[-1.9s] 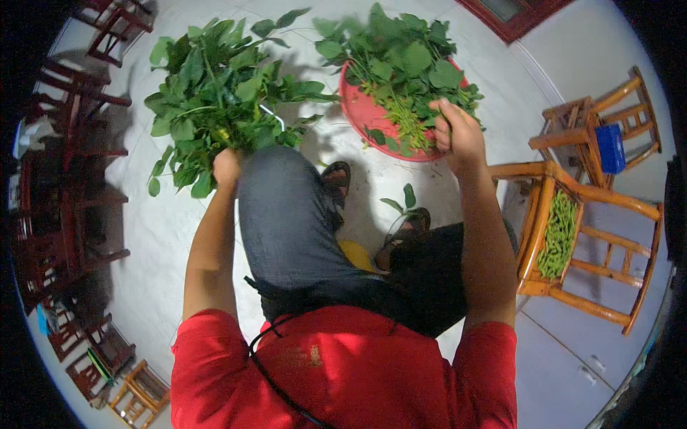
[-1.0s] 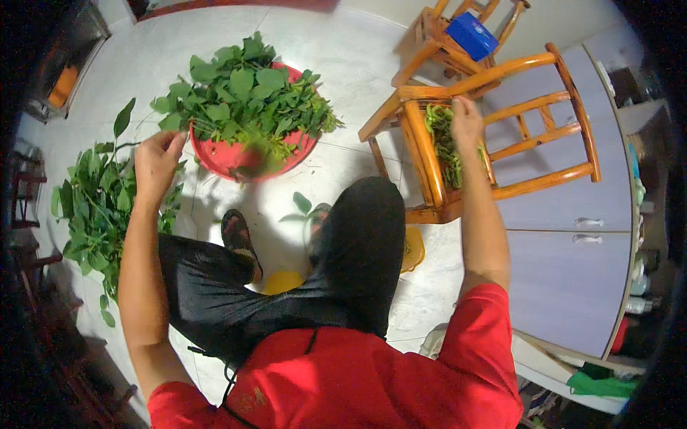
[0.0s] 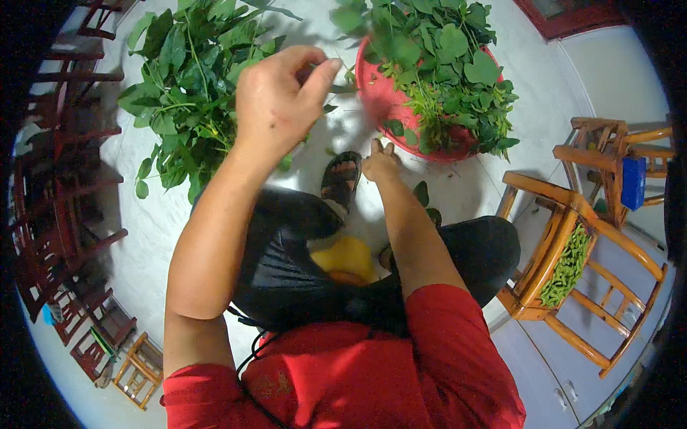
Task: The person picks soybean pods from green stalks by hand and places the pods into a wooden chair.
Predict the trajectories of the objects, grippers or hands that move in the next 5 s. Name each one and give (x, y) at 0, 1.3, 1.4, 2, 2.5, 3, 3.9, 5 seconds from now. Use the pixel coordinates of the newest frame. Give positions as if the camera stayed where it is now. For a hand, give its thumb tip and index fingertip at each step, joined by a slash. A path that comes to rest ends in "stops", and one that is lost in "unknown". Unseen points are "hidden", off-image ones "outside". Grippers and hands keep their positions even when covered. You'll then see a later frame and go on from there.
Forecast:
left hand: (336, 63)/(324, 64) (363, 50)/(342, 47) (326, 54)/(312, 52) (257, 64)/(250, 67) (243, 58)/(238, 61) (234, 97)/(240, 94) (511, 142)/(490, 132) (503, 111)/(483, 101)
right hand: (366, 158)/(380, 142) (381, 162)/(379, 160) (359, 153)/(358, 152) (334, 157)/(338, 155) (341, 79)/(339, 83) (246, 107)/(249, 101) (517, 194)/(516, 183) (402, 228)/(404, 224)

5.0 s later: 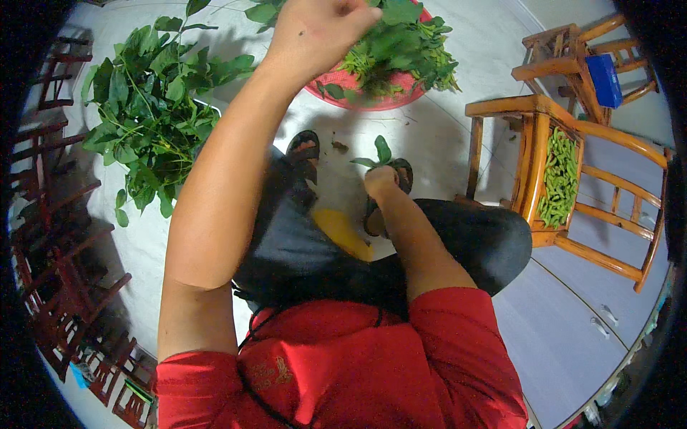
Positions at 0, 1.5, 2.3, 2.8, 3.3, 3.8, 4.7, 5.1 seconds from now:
leafy soybean stalk with pods: (376, 45) (376, 45) (376, 45) (376, 45) (376, 45) (376, 45) outside outside
small soybean leaf sprig: (377, 157) (378, 132) (313, 11) (86, 135) hidden hidden hidden hidden
left hand: (379, 13)/(364, 17) (334, 25)/(324, 30) (309, 19)/(306, 11) (128, 115)/(121, 108) (251, 39)/(231, 1) (341, 22)/(322, 20) (317, 7)/(307, 22) outside
right hand: (375, 188)/(377, 184) (369, 145)/(379, 148) (310, 46)/(313, 39) (363, 17)/(359, 12) (402, 14)/(399, 15) (384, 104)/(393, 97) (347, 42)/(353, 54) (369, 41)/(374, 62)

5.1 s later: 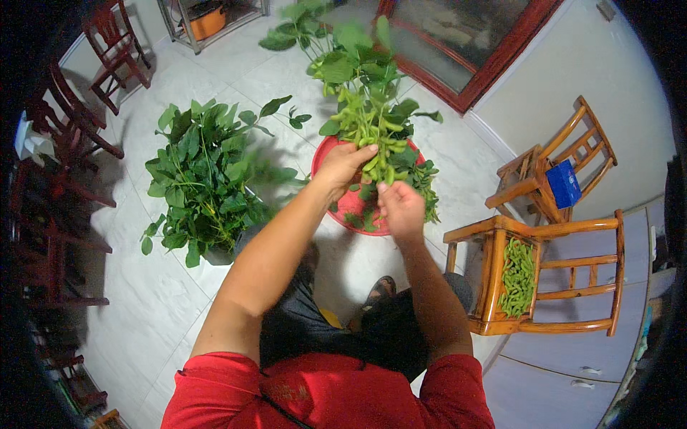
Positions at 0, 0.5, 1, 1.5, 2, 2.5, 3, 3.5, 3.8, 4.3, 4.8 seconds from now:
leafy soybean stalk with pods: (363, 94) (352, 100) (364, 104) (358, 112) (374, 124) (355, 116) (375, 123) (364, 122) (339, 116) (379, 129) (369, 129)
left hand: (375, 146)/(378, 153) (371, 147)/(378, 138) (378, 162)/(389, 152) (359, 141)/(367, 144) (376, 152)/(385, 155) (361, 145)/(369, 147) (373, 154)/(380, 161) (366, 153)/(373, 155) (346, 143)/(354, 146) (377, 160)/(384, 161) (368, 163)/(371, 169)
right hand: (381, 186)/(382, 199) (375, 191)/(382, 177) (384, 188)/(394, 186) (392, 188)/(388, 188) (373, 198)/(375, 201) (394, 185)/(382, 182) (369, 190)/(369, 205) (373, 194)/(376, 203) (398, 199)/(389, 201) (391, 177)/(383, 180) (397, 171)/(391, 184)

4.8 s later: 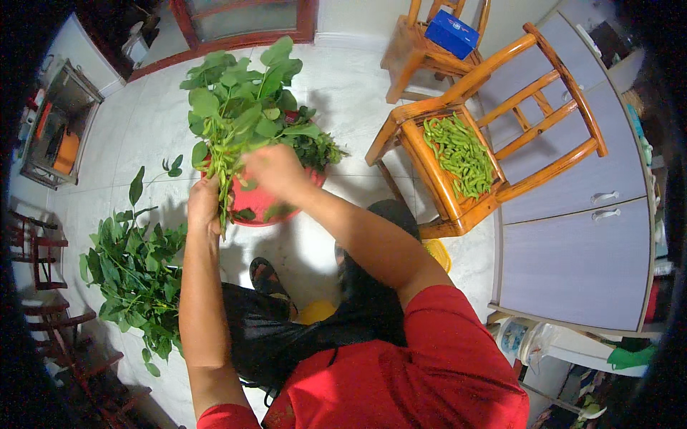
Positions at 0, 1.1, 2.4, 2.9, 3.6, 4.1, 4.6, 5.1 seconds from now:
leafy soybean stalk with pods: (234, 123) (209, 132) (216, 115) (165, 129) (222, 114) (177, 135) (209, 118) (226, 109)
left hand: (220, 173)/(227, 174) (210, 170)/(218, 170) (218, 172)/(225, 169) (182, 182)/(189, 180) (213, 178)/(217, 169) (183, 184)/(191, 189) (207, 180)/(214, 174) (218, 181)/(225, 173)
right hand: (245, 160)/(253, 173) (467, 103)/(468, 111) (235, 175)/(237, 170) (263, 147)/(251, 145) (244, 153)/(253, 154) (277, 120)/(269, 121) (240, 165)/(245, 160) (266, 137)/(273, 141)

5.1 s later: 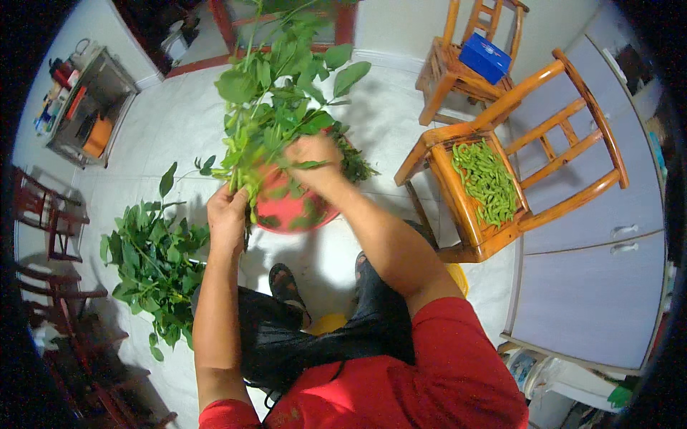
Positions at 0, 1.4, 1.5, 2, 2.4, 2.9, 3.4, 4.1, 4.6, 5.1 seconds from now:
leafy soybean stalk with pods: (263, 118) (216, 124) (220, 133) (243, 123) (270, 124) (293, 130) (254, 119) (251, 116) (274, 110) (279, 107)
handful of green soybean pods: hidden (303, 169) (283, 197) hidden hidden hidden hidden (288, 179) (288, 182) (288, 175)
left hand: (249, 185)/(257, 179) (227, 181)/(236, 177) (228, 181)/(237, 177) (239, 181)/(249, 181) (249, 190)/(259, 199) (259, 199)/(266, 202) (238, 187)/(246, 188) (254, 189)/(252, 186) (268, 195)/(262, 199) (266, 192)/(262, 194)
right hand: (299, 148)/(306, 153) (295, 154)/(288, 165) (276, 179)/(268, 187) (273, 180)/(267, 181) (270, 172)/(269, 168) (268, 186)/(265, 180) (296, 163)/(292, 158) (267, 186)/(274, 173) (273, 186)/(278, 176) (277, 180)/(282, 176)

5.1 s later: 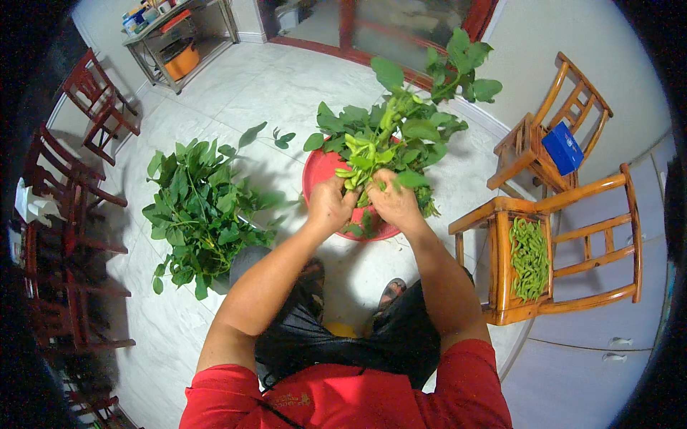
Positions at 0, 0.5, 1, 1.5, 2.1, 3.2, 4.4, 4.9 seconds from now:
leafy soybean stalk with pods: (397, 123) (345, 117) (349, 117) (359, 120) (380, 131) (407, 135) (374, 130) (364, 108)
handful of green soybean pods: (380, 184) (362, 194) (359, 186) (367, 186) (378, 186) hidden (539, 235) hidden
left hand: (355, 190)/(349, 190) (337, 173)/(334, 176) (340, 170)/(339, 170) (349, 171)/(352, 175) (358, 189)/(355, 185) (362, 187)/(364, 191) (354, 165)/(359, 173) (357, 157)/(363, 170)
right hand: (370, 184)/(373, 183) (347, 195)/(344, 196) (353, 183)/(356, 182) (392, 162)/(389, 171) (365, 184)/(367, 181) (372, 171)/(369, 183) (535, 234)/(552, 226) (399, 181)/(397, 172)

